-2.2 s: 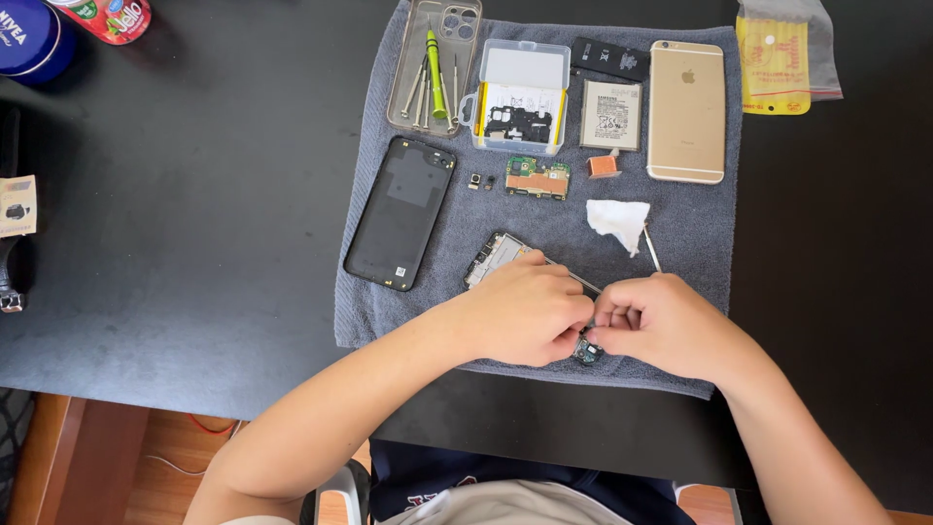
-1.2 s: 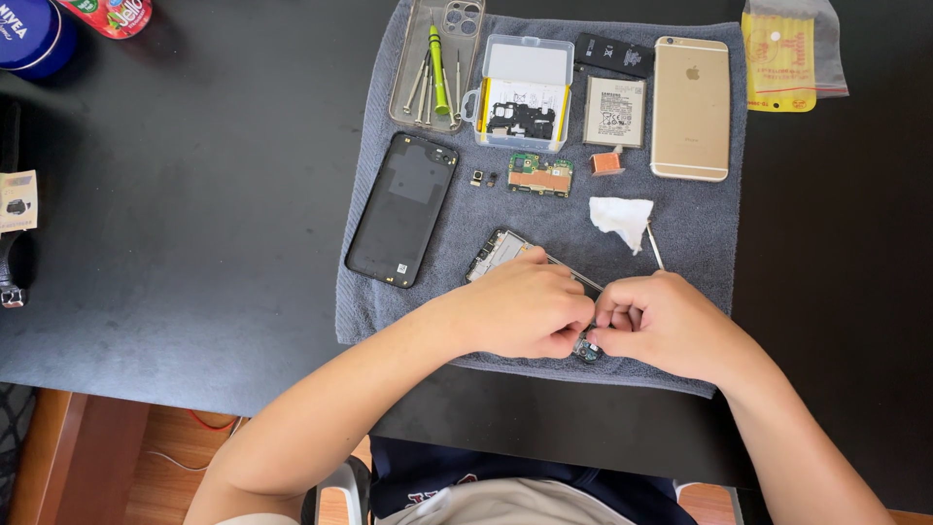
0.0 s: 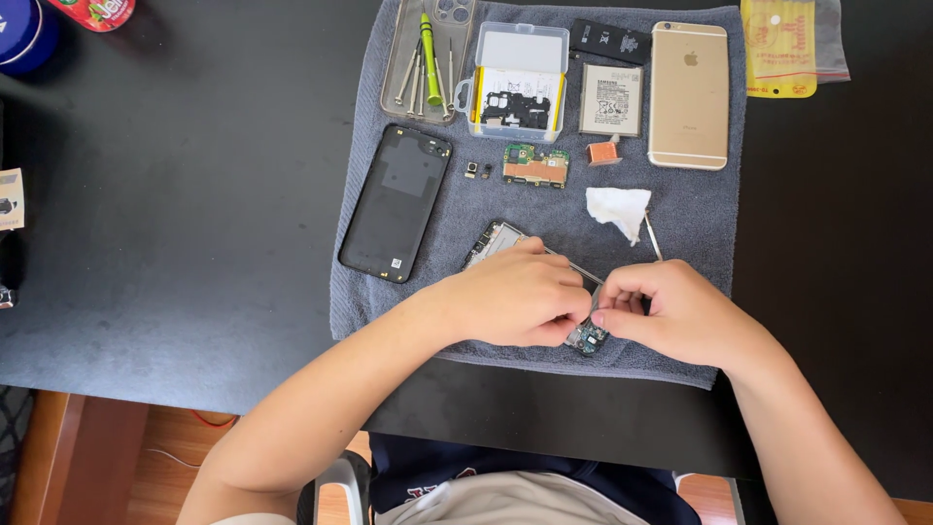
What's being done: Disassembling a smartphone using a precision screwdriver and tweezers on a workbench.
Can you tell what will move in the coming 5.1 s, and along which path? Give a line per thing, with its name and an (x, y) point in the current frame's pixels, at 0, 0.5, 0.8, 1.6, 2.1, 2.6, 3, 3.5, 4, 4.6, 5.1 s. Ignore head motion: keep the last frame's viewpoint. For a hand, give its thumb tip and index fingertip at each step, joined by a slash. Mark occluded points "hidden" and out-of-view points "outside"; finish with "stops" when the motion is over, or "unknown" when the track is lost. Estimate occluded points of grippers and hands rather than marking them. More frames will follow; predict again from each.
left hand: (572, 321)/(558, 320) (571, 322)/(564, 322) (577, 319)/(567, 323) (575, 321)/(572, 328) (573, 322)/(569, 327) (575, 320)/(570, 326) (575, 324)/(563, 323) (576, 325)/(563, 324) (575, 325)/(562, 323) (568, 313)/(572, 310) (567, 313)/(580, 308)
right hand: (608, 321)/(606, 326) (607, 323)/(601, 327) (602, 326)/(604, 329) (600, 335)/(600, 322) (602, 333)/(602, 323) (600, 332)/(600, 323) (599, 335)/(602, 323) (597, 334)/(606, 323) (593, 335)/(603, 322) (585, 337)/(603, 326) (593, 338)/(605, 327)

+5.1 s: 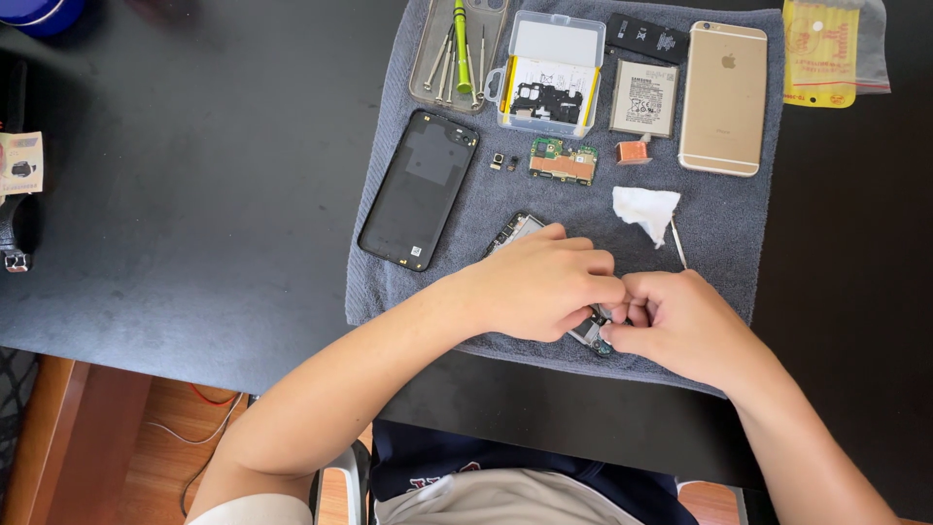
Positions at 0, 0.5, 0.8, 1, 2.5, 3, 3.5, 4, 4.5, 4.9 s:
small blue-green circuit board: (605, 337) (607, 337) (610, 336) (611, 334) (670, 343) (657, 356) (662, 349) (650, 347) (646, 345) (646, 332)
left hand: (586, 312)/(600, 308) (589, 323)/(587, 318) (584, 305)/(582, 315) (588, 315)/(585, 319) (638, 336)/(641, 337) (635, 353)/(632, 349) (615, 342)/(624, 351) (617, 338)/(626, 347) (608, 333)/(617, 339) (612, 331)/(612, 335)
right hand: (610, 339)/(622, 329) (612, 338)/(618, 334) (625, 335)/(615, 328) (632, 343)/(606, 324) (673, 338)/(685, 313) (665, 346)/(668, 327) (667, 336)/(673, 319) (658, 342)/(663, 322) (650, 341)/(661, 323) (652, 341)/(666, 315)

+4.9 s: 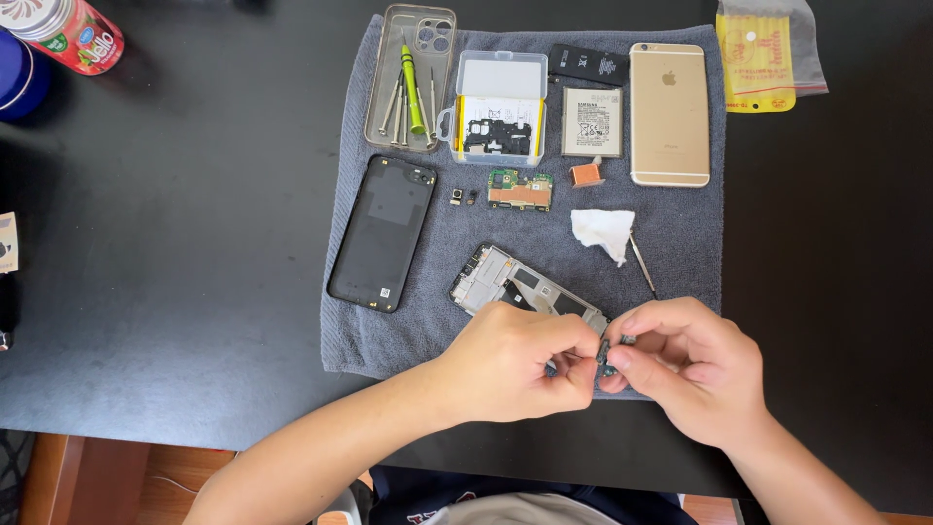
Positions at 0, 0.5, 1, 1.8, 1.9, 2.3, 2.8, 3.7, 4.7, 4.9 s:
small blue-green circuit board: (611, 356) (621, 351) (620, 353) (628, 378) (631, 384) (637, 398) (637, 399) (629, 395) stops
left hand: (578, 357)/(576, 364) (578, 355)/(579, 359) (574, 354)/(580, 361) (591, 368)/(587, 377) (599, 378)/(593, 382) (602, 399)/(597, 396) (590, 389)/(592, 396) (595, 380)/(586, 382) stops
right hand: (619, 364)/(629, 337) (612, 368)/(615, 343) (609, 367)/(601, 358) (611, 384)/(611, 374) (614, 392)/(610, 378) (613, 403)/(613, 392) (613, 403)/(612, 392) (612, 396)/(611, 376) (613, 389)/(612, 378) (613, 387)/(610, 375)

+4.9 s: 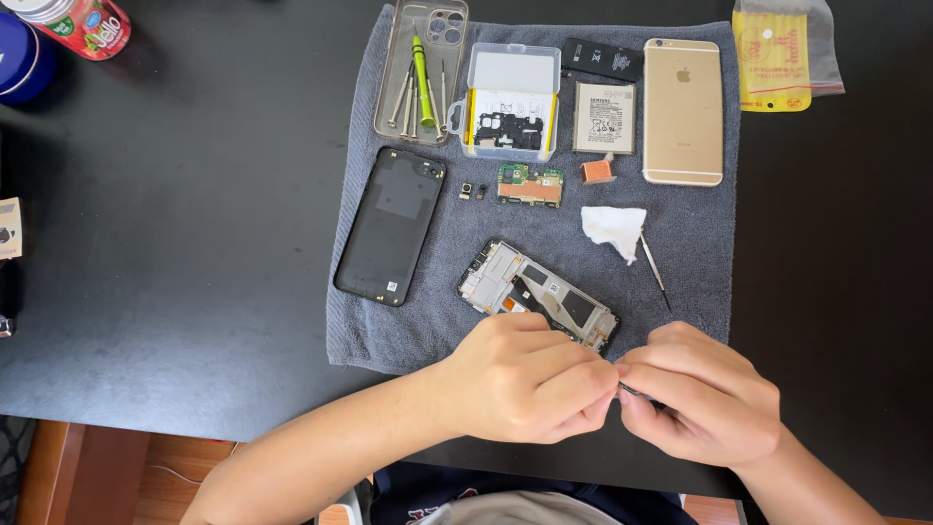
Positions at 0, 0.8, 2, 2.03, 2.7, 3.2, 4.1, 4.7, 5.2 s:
small blue-green circuit board: (640, 395) (637, 386) (632, 381) (632, 381) (630, 381) (630, 382) (629, 380) (627, 379) (637, 386)
right hand: (623, 386)/(620, 374) (624, 375)/(625, 368) (626, 374)/(627, 366) (626, 373)/(627, 367) (626, 378)/(625, 367) (625, 373)/(626, 368) (624, 374)/(622, 366) (623, 364)/(621, 364) (624, 380)/(625, 370)

